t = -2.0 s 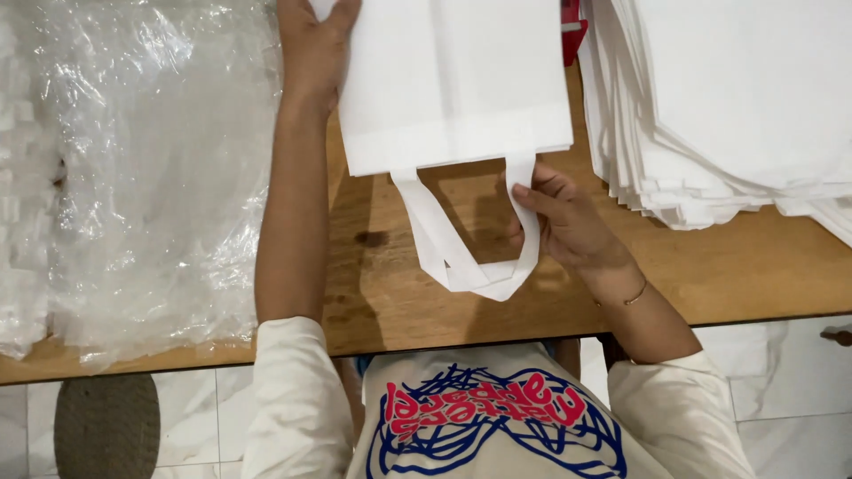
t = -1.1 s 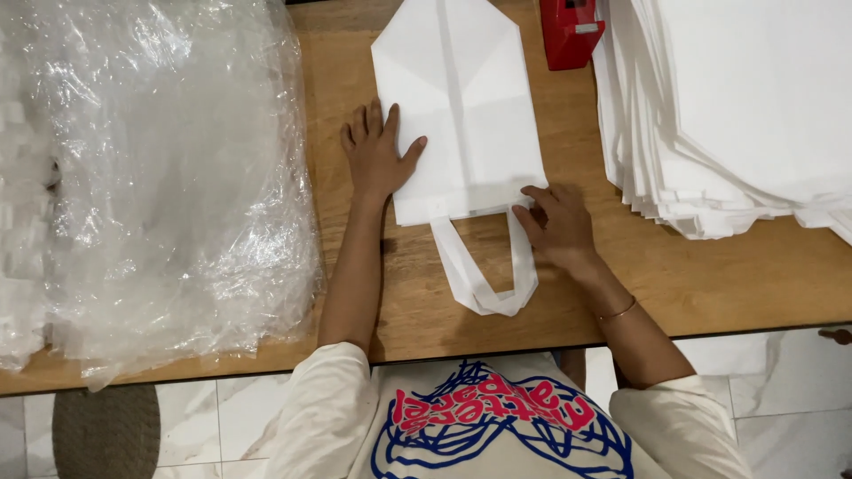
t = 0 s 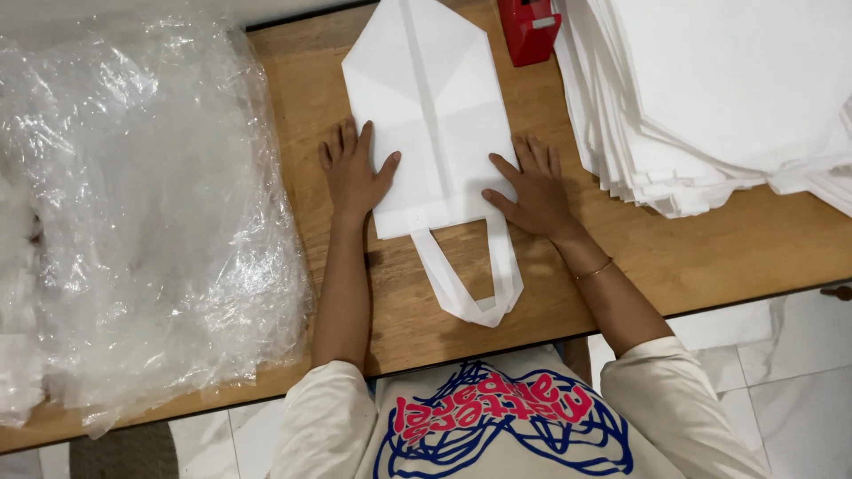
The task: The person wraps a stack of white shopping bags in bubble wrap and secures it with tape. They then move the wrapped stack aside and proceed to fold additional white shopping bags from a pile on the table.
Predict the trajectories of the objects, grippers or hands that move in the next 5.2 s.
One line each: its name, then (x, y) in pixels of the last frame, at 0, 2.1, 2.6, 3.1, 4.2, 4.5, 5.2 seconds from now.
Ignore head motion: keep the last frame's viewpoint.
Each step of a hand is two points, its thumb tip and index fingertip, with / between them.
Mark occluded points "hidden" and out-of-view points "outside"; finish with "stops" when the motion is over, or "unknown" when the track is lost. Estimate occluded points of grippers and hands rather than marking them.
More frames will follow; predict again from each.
white shopping bag: (732, 60) (498, 42) (431, 55) (435, 113) (426, 123) stops
left hand: (399, 153)/(369, 124) outside outside (358, 106)/(349, 92) (358, 116)/(352, 105) (362, 114)/(353, 104) (522, 100)/(527, 65)
right hand: (484, 189)/(490, 156) (753, 42)/outside (510, 178)/(561, 109) (492, 214)/(487, 184) (494, 195)/(505, 163) (498, 191)/(507, 159) (612, 162)/(642, 129)

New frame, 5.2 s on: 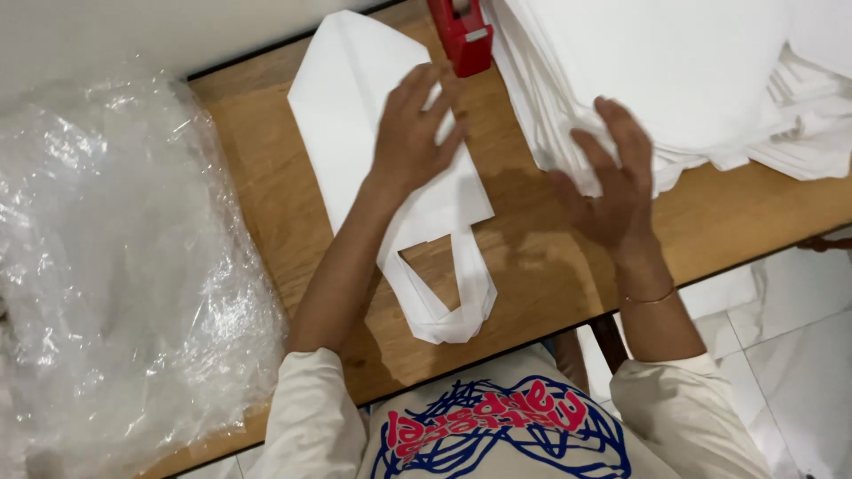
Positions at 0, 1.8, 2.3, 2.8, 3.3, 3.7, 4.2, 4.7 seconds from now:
white shopping bag: (652, 47) (341, 117) (386, 144) (381, 148) (376, 148) (376, 146) (375, 145) (382, 158)
right hand: (552, 166)/(574, 132) (477, 220)/(425, 175) (466, 244)/(455, 216) (461, 254)/(449, 235) (457, 174)/(452, 145) (457, 175)/(460, 147) (454, 171)/(457, 143) (455, 168)/(458, 143)

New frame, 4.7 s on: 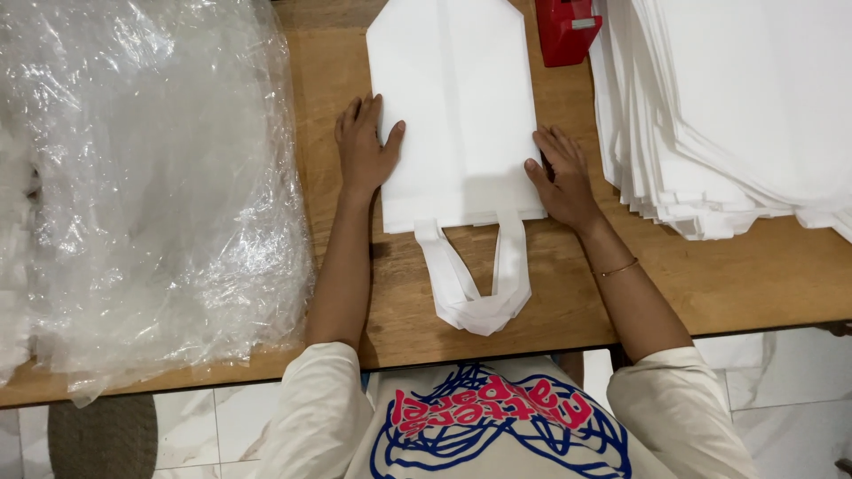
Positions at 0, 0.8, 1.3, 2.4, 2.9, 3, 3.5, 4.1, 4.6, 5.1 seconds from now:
white shopping bag: (764, 73) (764, 73) (764, 73) (827, 122) (619, 60) (569, 45) (450, 78) (461, 110) (459, 119) (467, 119)
left hand: (402, 121)/(379, 97) (403, 121)/(379, 100) (399, 111)/(379, 86) (694, 107)/(736, 79) unknown
right hand: (528, 156)/(533, 132) (528, 159)/(535, 133) (540, 161)/(548, 130) outside outside/(847, 21) (786, 101)/(690, 54) (525, 244)/(524, 214) (518, 272)/(508, 251) (512, 150)/(527, 112) (510, 141)/(525, 107)

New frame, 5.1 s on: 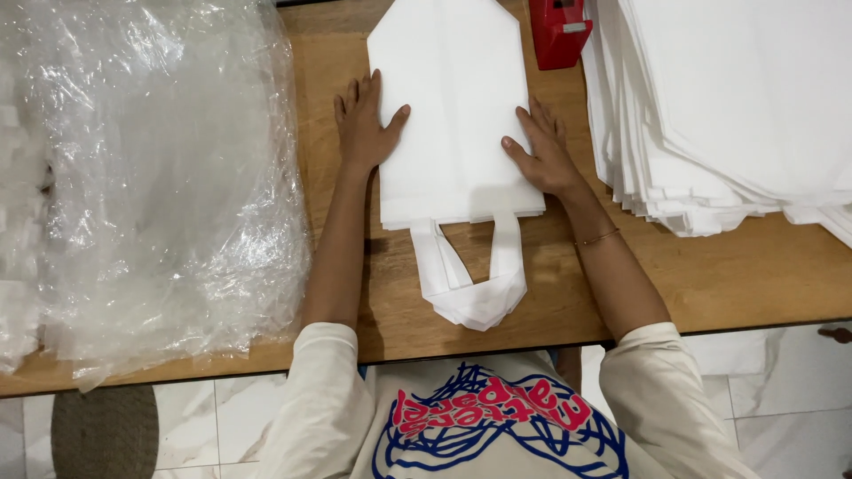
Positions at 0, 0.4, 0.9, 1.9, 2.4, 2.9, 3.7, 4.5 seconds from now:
white shopping bag: (759, 73) (759, 73) (759, 73) outside (626, 2) (446, 62) (454, 110) (454, 112)
left hand: (405, 107)/(374, 72) (408, 117)/(377, 76) (480, 98)/(450, 34) (719, 62)/(759, 32) unknown
right hand: (507, 138)/(522, 106) (509, 135)/(524, 105) (566, 168)/(579, 111) outside outside (528, 215)/(538, 182) (516, 270)/(500, 257) (506, 172)/(510, 140)

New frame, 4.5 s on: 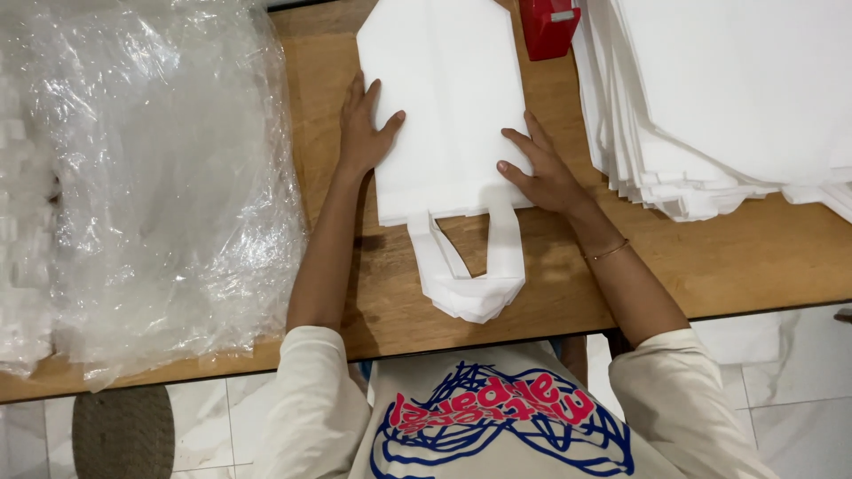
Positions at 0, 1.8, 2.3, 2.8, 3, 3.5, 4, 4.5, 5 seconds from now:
white shopping bag: (447, 106) (457, 214) (457, 214) (457, 214) hidden hidden hidden hidden hidden
white shopping bag: (752, 64) (772, 96) (525, 38) (431, 65) (437, 96) (445, 106) stops
left hand: (401, 112)/(375, 78) (648, 67)/(670, 50) unknown
right hand: (502, 165)/(506, 132) (820, 152)/outside (761, 111)/(661, 5) (520, 218)/(532, 168) (515, 227)/(505, 214) (519, 250)/(499, 238) (521, 210)/(518, 205) (510, 118)/(524, 91) (512, 114)/(519, 94)

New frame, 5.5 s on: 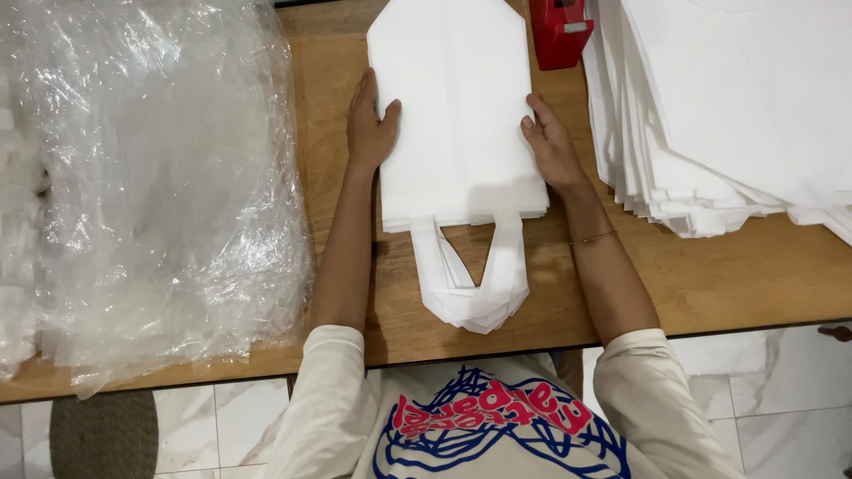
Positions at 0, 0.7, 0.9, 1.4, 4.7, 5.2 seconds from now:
white shopping bag: (455, 113) (454, 113) (454, 111) (456, 113) (459, 175) (459, 175)
white shopping bag: (759, 73) (759, 73) (759, 73) (759, 73) (489, 22) (483, 74)
left hand: (392, 102)/(366, 71) (391, 103)/(366, 73) (393, 103)/(364, 72) (398, 106)/(370, 74) outside outside
right hand: (526, 117)/(533, 95) (524, 111)/(532, 91) (523, 112)/(532, 92) (525, 108)/(536, 86) (547, 121)/(566, 64) (548, 213)/(545, 184)

